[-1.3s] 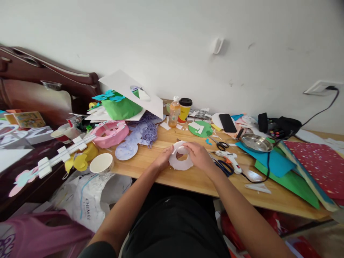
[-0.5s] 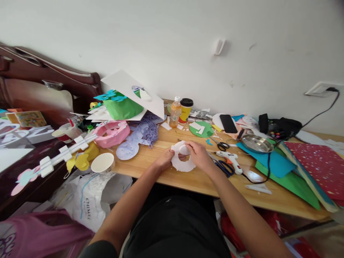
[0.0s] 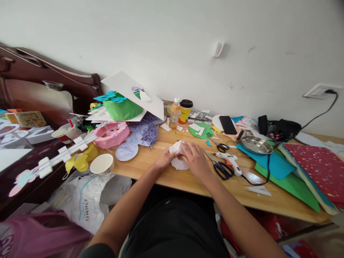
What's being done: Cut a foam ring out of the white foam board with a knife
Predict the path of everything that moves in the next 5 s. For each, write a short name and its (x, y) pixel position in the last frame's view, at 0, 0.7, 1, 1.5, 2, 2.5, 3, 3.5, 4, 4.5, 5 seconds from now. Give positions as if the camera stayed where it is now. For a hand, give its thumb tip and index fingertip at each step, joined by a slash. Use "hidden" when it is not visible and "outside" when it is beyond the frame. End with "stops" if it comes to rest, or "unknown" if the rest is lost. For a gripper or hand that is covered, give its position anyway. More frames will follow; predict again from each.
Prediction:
white foam ring: (180, 156) (181, 156) (179, 153) (176, 147) (179, 149) (183, 152) (183, 155) (183, 154) (182, 164) (183, 160) (189, 167)
torn white foam scrap: hidden hidden (195, 151) (200, 171) stops
left hand: (180, 153)/(181, 151) (182, 154)/(182, 147) (179, 150)/(177, 143) (164, 139)/(173, 140) (168, 140)/(176, 142) (179, 150)/(181, 147) (182, 153)/(183, 151) (180, 152)/(183, 148) (176, 159)/(180, 154) (176, 158)/(178, 157) (179, 164)/(178, 155)
right hand: (183, 155)/(181, 143) (189, 155)/(184, 147) (196, 150)/(192, 144) (192, 154)/(189, 147) (176, 149)/(173, 145) (179, 149)/(176, 150) (181, 150)/(179, 152) (183, 146)/(179, 145) (178, 152)/(177, 155) (177, 157)/(175, 160) (198, 144)/(198, 146)

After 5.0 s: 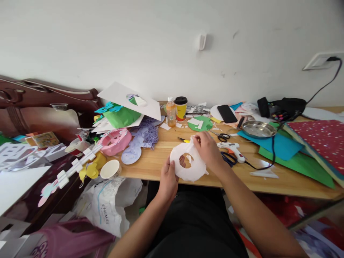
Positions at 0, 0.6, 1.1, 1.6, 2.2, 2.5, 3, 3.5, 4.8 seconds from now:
white foam ring: (188, 161) (163, 167) (174, 178) (176, 182) (181, 188) (183, 184) (187, 186) (188, 182) (190, 180)
left hand: (177, 159)/(176, 152) (147, 165)/(148, 155) (162, 168)/(163, 159) (168, 171)/(168, 162) (173, 174)/(174, 165) (181, 180)/(177, 171) (180, 174)/(177, 171) (180, 175)/(183, 173) (187, 184)/(182, 164)
right hand: (194, 138)/(194, 140) (194, 154)/(185, 154) (173, 167)/(166, 165) (180, 172)/(173, 169) (186, 175)/(180, 173) (182, 171)/(184, 168) (184, 171)/(185, 175) (182, 172)/(185, 173) (185, 181)/(189, 185)

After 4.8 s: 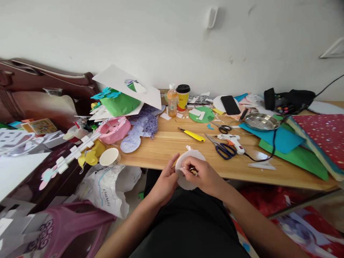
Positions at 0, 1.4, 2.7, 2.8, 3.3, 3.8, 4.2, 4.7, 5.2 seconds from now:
white foam ring: (189, 169) (181, 169) (181, 161) (181, 163) (185, 171) (179, 159) (185, 169) (185, 168) (184, 165)
left hand: (186, 172)/(181, 154) (176, 162)/(177, 159) (169, 146)/(179, 148) (168, 145)/(180, 149) (181, 153)/(186, 162) (165, 143)/(174, 148) (175, 150)/(184, 159) (174, 148)/(184, 158) (176, 153)/(177, 153)
right hand: (183, 170)/(188, 173) (184, 151)/(179, 150) (187, 156)/(182, 151) (179, 156)/(176, 144) (185, 152)/(179, 154) (199, 157)/(183, 149) (183, 153)/(176, 153) (188, 161)/(179, 159) (194, 172)/(183, 167)

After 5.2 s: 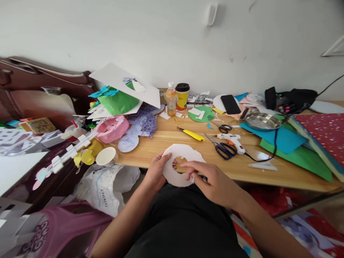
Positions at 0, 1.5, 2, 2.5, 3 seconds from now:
white foam ring: (182, 165) (163, 152) (163, 152) (163, 152) (166, 153)
torn white foam scrap: hidden (191, 155) (204, 175) hidden hidden
left hand: (174, 153)/(175, 152) (166, 177)/(170, 164) (168, 181)/(173, 174) (157, 184)/(160, 184) (165, 157)/(161, 146)
right hand: (192, 172)/(180, 167) (191, 163)/(190, 150) (210, 181)/(202, 171) (207, 195)/(197, 189) (214, 192)/(210, 192)

